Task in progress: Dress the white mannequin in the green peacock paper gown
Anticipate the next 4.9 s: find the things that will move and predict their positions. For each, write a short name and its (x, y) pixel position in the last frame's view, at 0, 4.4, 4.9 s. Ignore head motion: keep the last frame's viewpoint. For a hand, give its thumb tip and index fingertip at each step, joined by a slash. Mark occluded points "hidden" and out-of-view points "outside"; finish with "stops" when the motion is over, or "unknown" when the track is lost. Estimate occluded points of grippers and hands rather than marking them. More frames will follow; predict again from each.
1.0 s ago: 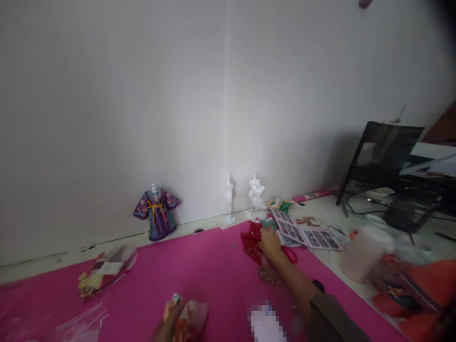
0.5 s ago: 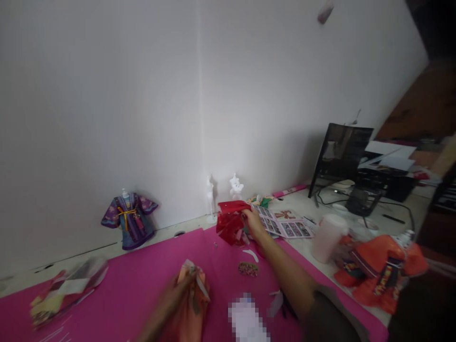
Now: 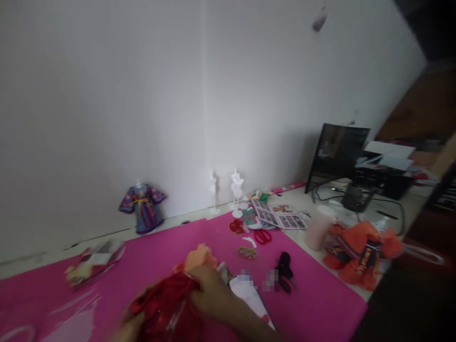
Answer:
red sheer fabric skirt: (167, 309) outside outside
left hand: (163, 298)/(162, 277) outside outside
right hand: (189, 295)/(183, 296) outside outside

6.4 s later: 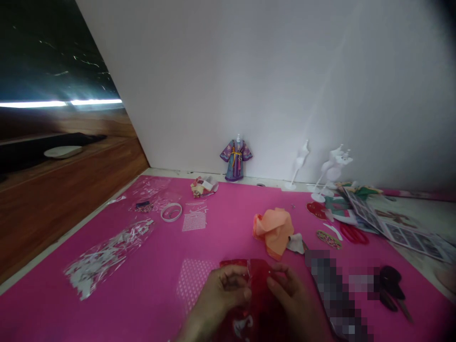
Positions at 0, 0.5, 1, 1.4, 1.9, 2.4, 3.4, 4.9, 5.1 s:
pearl sticker sheet: (195, 219) (195, 219) (195, 219) (195, 219) (195, 219) (205, 220) (224, 237) (224, 231) (224, 231)
left hand: (254, 295)/(252, 279) (262, 292)/(258, 271) (252, 293)/(249, 257) (235, 276)/(227, 241) (213, 240)/(215, 240) (214, 234)/(216, 236) (231, 268)/(235, 260) (240, 246)/(239, 249) (241, 248)/(239, 249)
right hand: (268, 278)/(270, 272) (253, 283)/(251, 286) (245, 261)/(243, 267) (226, 244)/(227, 251) (241, 246)/(241, 250) (256, 252)/(256, 258) (234, 226)/(237, 226) (244, 246)/(236, 246) (243, 248)/(234, 248)

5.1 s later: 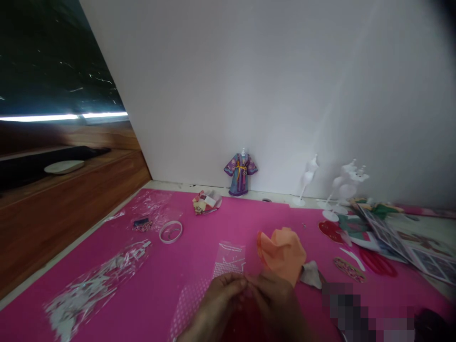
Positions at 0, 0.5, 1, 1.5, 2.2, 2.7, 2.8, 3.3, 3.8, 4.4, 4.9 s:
pearl sticker sheet: (229, 260) (229, 260) (230, 260) (230, 264) (229, 259) (229, 259) (229, 259) (232, 263) (233, 272) (228, 273) (229, 274)
left hand: (250, 286)/(248, 286) (250, 288)/(249, 294) (235, 290)/(242, 286) (237, 294)/(243, 290) (237, 271)/(236, 281) (237, 275)/(238, 285) (237, 274)/(239, 284) (232, 273)/(233, 267) (223, 268)/(226, 262) (214, 258)/(211, 259) (221, 258)/(226, 260)
right hand: (253, 284)/(242, 282) (252, 286)/(248, 292) (248, 252)/(247, 257) (250, 256)/(248, 263) (240, 272)/(237, 277) (242, 275)/(239, 279) (242, 273)/(239, 276) (249, 248)/(248, 252) (242, 246)/(247, 249) (249, 250)/(247, 253) (246, 254)/(245, 258)

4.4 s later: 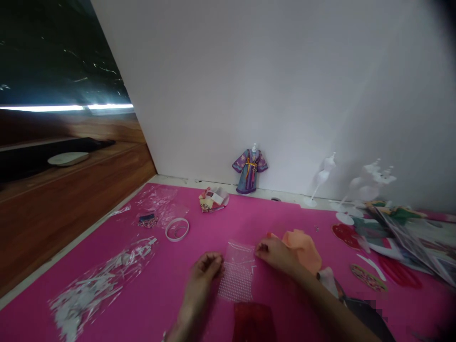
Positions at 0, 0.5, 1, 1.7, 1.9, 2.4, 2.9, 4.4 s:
left hand: (224, 261)/(221, 261) (229, 259)/(234, 262) (228, 257)/(232, 260) (231, 252)/(233, 251) (225, 255)/(229, 255) (224, 262)/(228, 265) (227, 258)/(226, 267) (227, 257)/(228, 265)
right hand: (259, 252)/(256, 254) (256, 256)/(254, 260) (258, 253)/(257, 261) (270, 250)/(272, 256) (273, 251)/(276, 258) (273, 257)/(277, 264) stops

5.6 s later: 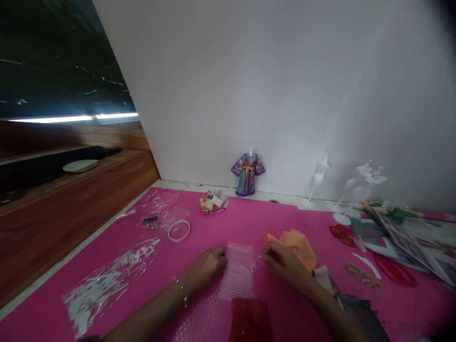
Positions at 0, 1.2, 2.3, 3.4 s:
left hand: (226, 263)/(225, 271) (230, 256)/(234, 259) (229, 259)/(232, 261) (238, 267)/(244, 262)
right hand: (266, 257)/(267, 262) (266, 254)/(269, 259) (254, 256)/(252, 262) (247, 258)/(250, 259)

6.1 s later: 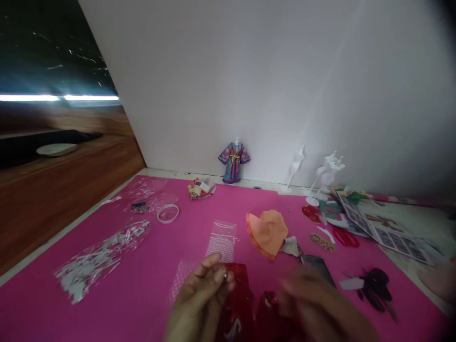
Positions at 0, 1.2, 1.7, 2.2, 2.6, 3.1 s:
left hand: (222, 277)/(215, 265) (214, 261)/(220, 260) (214, 263)/(219, 259) (215, 260)/(220, 258) (221, 270)/(221, 280) (232, 310)/(229, 313)
right hand: (288, 307)/(278, 289) (229, 230)/(233, 235) (232, 230)/(234, 231) (232, 233)/(234, 236) (232, 230)/(235, 230) (238, 257)/(238, 259)

